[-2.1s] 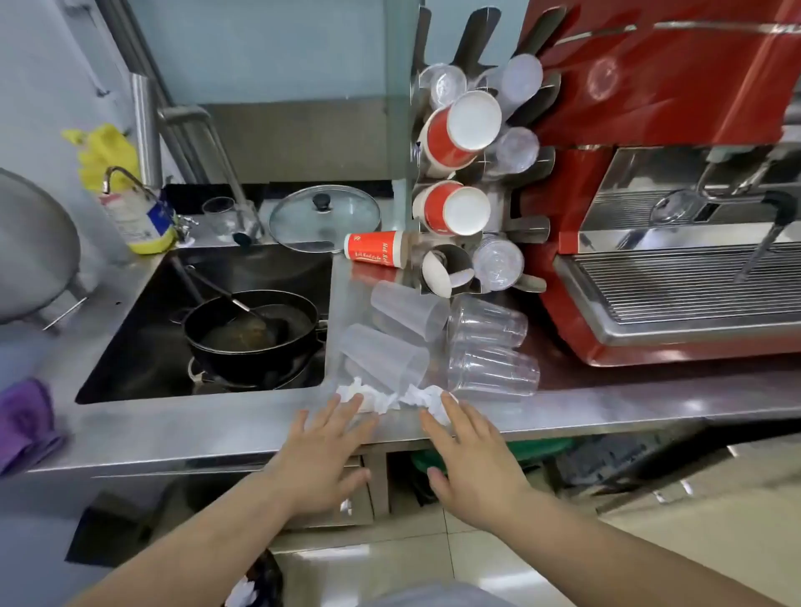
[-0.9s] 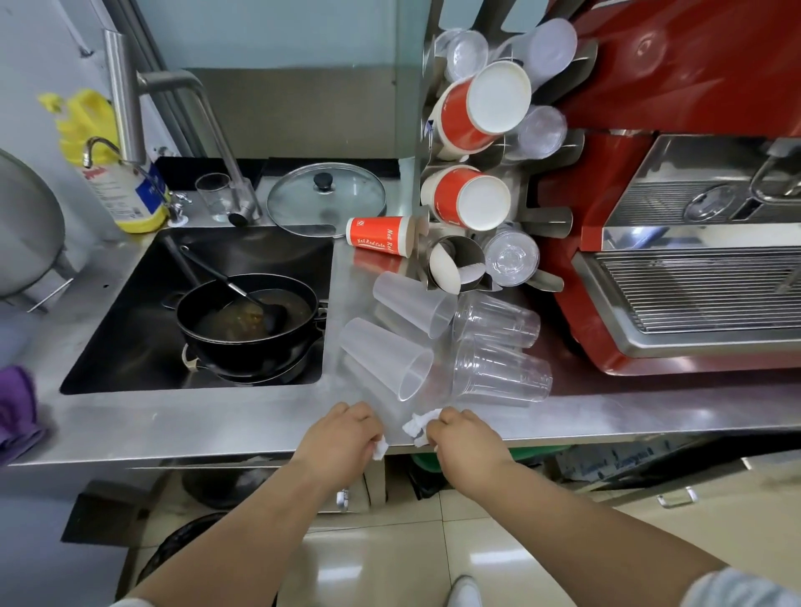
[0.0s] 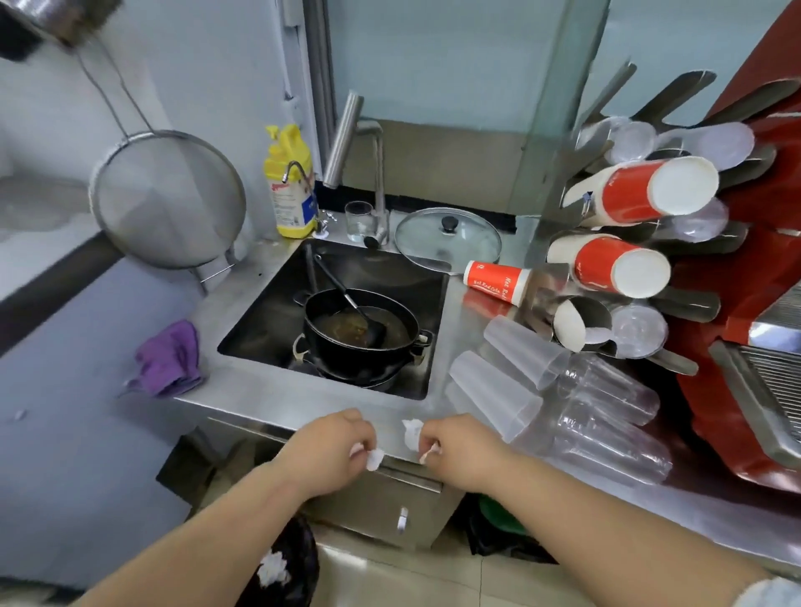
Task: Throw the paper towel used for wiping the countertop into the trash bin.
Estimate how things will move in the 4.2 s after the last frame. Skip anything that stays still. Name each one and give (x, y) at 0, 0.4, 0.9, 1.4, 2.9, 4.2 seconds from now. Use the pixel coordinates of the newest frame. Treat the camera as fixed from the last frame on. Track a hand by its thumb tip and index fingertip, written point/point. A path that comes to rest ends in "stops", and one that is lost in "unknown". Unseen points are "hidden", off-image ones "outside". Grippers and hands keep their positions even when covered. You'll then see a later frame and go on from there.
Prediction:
crumpled white paper towel: (372, 457) (260, 444) (200, 427) (218, 472) (252, 597) hidden
crumpled white paper towel: (416, 437) (330, 402) (254, 381) (257, 428) (265, 573) hidden
left hand: (369, 449)/(373, 450) (255, 437)/(264, 437) (199, 425)/(206, 427) (204, 474)/(218, 470) (257, 595)/(249, 602) (167, 604)/(177, 598)
right hand: (428, 450)/(418, 453) (336, 419)/(331, 415) (269, 393)/(264, 395) (277, 430)/(268, 429) (264, 576)/(269, 568) (176, 567)/(180, 563)

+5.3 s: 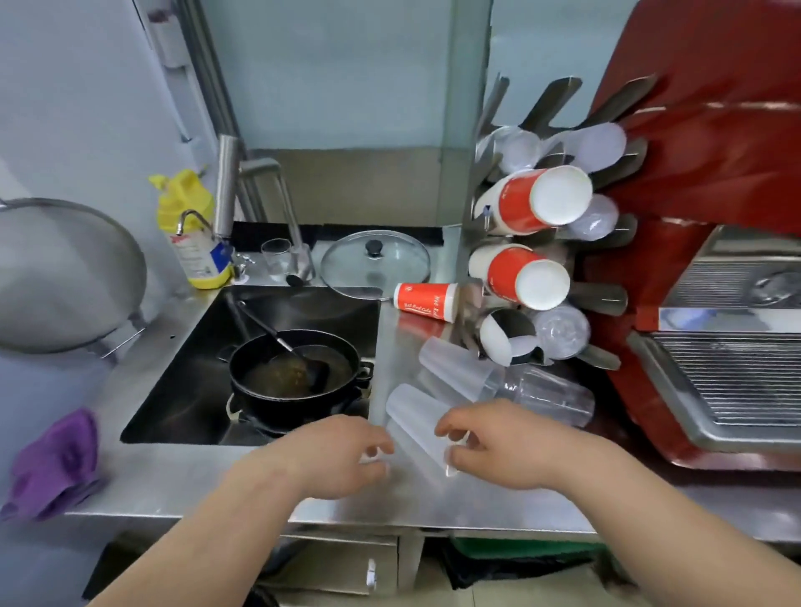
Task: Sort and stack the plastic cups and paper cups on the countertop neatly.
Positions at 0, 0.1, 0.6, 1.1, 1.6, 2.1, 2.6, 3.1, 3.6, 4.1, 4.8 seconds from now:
frosted plastic cup: (419, 423) (419, 423) (419, 423) (419, 423) (420, 432) (415, 437) (412, 424) (412, 445) (410, 444) (412, 463) (412, 463)
clear plastic cup: hidden hidden (527, 426) (527, 426) (527, 426) (527, 426) (527, 426) (527, 426) (527, 426) (527, 426) (562, 454)
left hand: (391, 460)/(400, 441) (420, 435)/(425, 419) (422, 396)/(433, 385) (395, 418)/(426, 386) (394, 429)/(422, 393) (391, 439)/(414, 401) (393, 419)/(420, 378) (411, 444)/(437, 399) (416, 423)/(437, 392) (493, 424)/(511, 406) (542, 464)/(543, 427)
right hand: (442, 448)/(429, 424) (468, 435)/(455, 413) (462, 403)/(453, 389) (427, 424)/(436, 386) (419, 452)/(439, 416) (415, 460)/(434, 415) (410, 452)/(423, 407) (407, 467)/(414, 420) (426, 455)/(426, 431) (531, 426)/(531, 420) (584, 480)/(578, 420)

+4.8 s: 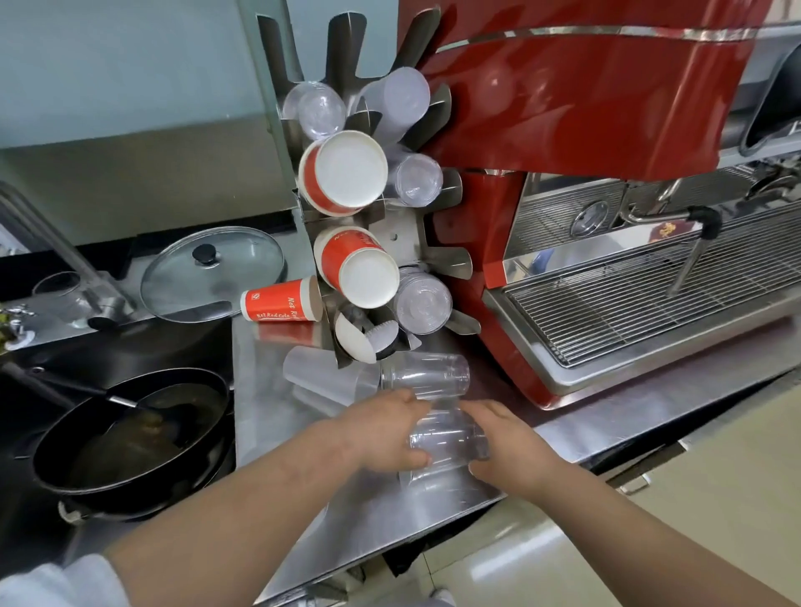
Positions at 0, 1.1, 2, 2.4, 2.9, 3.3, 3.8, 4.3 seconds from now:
clear plastic cup: (444, 441) (424, 469) (418, 483) stops
clear plastic cup: (425, 374) (425, 374) (425, 374) (436, 376) (439, 413) (452, 399) (449, 387) (447, 398)
left hand: (428, 457)/(425, 413) (407, 489)/(424, 419) (396, 429)/(422, 394) (411, 407)/(430, 369) (403, 433)/(434, 391) (418, 414)/(439, 365) (432, 405)/(430, 359) (432, 405)/(435, 365)
right hand: (470, 457)/(455, 395) (435, 483)/(419, 402) (461, 458)/(437, 395) (451, 405)/(449, 348) (459, 438)/(452, 389) (469, 415)/(471, 363) (451, 386)/(459, 324) (443, 399)/(444, 343)

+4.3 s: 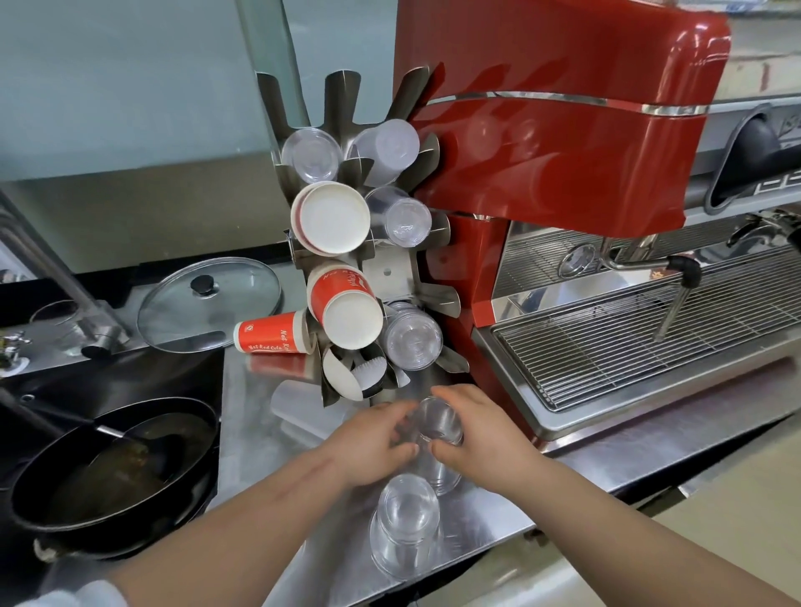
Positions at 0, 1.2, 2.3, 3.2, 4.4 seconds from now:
frosted plastic cup: (307, 408) (307, 408) (309, 410) (274, 429) (268, 439)
left hand: (418, 446)/(422, 404) (277, 450)/(289, 435) (292, 424)/(306, 374) (251, 447)/(260, 398) (211, 409)/(235, 382)
right hand: (428, 441)/(431, 382) (328, 450)/(328, 424) (338, 459)/(322, 404) (310, 460)/(293, 404) (238, 390)/(267, 395)

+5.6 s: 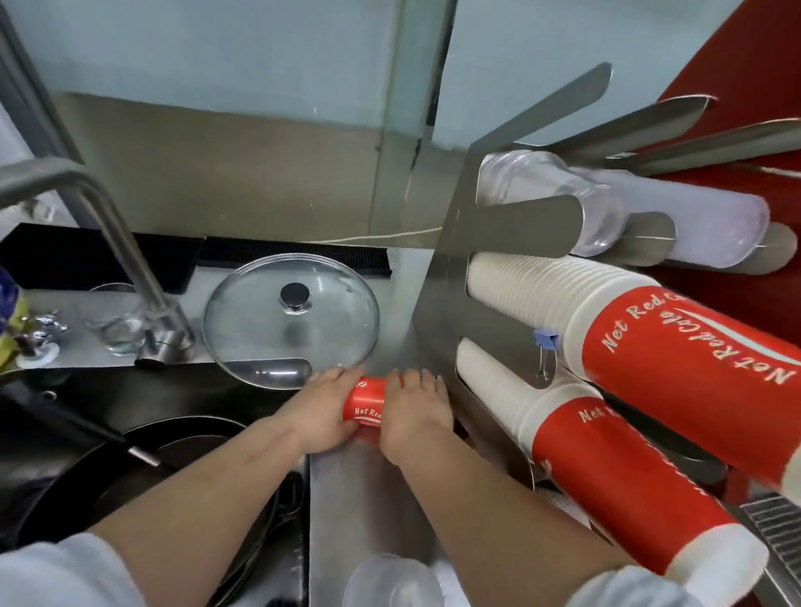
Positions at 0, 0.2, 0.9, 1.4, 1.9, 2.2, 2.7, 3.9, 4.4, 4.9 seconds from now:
red paper cup: (369, 402) (368, 405) (364, 394) (372, 426) (377, 431) (385, 440) stops
left hand: (357, 424)/(362, 362) (358, 427)/(363, 365) (351, 413)/(360, 340) (365, 427)/(386, 357) (372, 423)/(385, 372) (370, 427)/(367, 400) (373, 497)/(393, 462) outside outside outside
right hand: (381, 428)/(398, 364) (382, 424)/(397, 367) (371, 439)/(391, 384) (355, 435)/(386, 399) (382, 437)/(392, 423) (386, 451)/(400, 446) (378, 514)/(410, 522) outside outside outside/(461, 606)

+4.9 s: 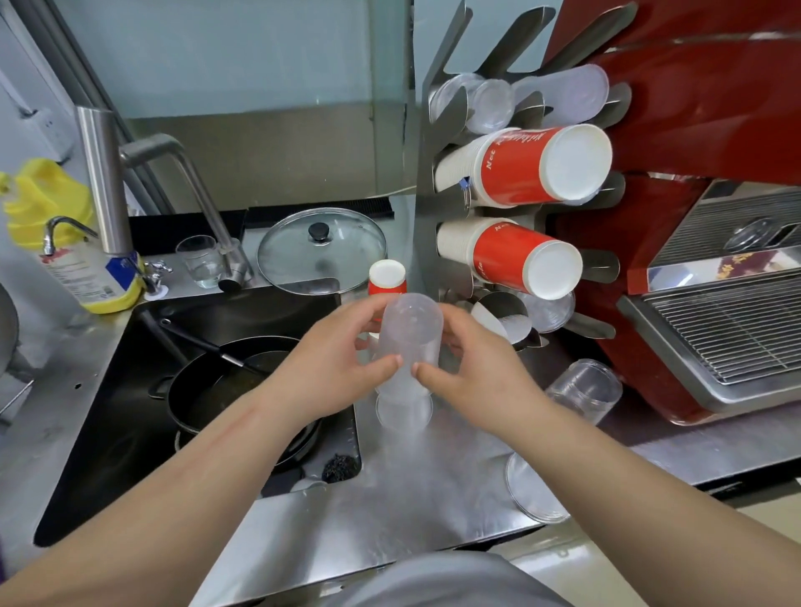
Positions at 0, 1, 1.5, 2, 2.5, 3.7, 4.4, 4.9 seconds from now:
frosted plastic cup: (408, 344) (407, 395) (404, 403) (443, 371) stops
clear plastic cup: (537, 488) (537, 488) (537, 488) (537, 488) (537, 488) (729, 365) (678, 365) (624, 407)
left hand: (400, 358)/(411, 300) (399, 404)/(405, 361) (396, 415)/(406, 371) (462, 399)/(481, 369) (559, 490)/(566, 420) (650, 363)/(653, 297) (618, 374)/(619, 316) (586, 418)/(587, 377)
right hand: (415, 364)/(415, 307) (415, 405)/(415, 364) (414, 408)/(413, 378) (490, 401)/(487, 381) (617, 496)/(586, 415) (667, 377)/(674, 314) (639, 392)/(647, 337) (605, 431)/(600, 382)

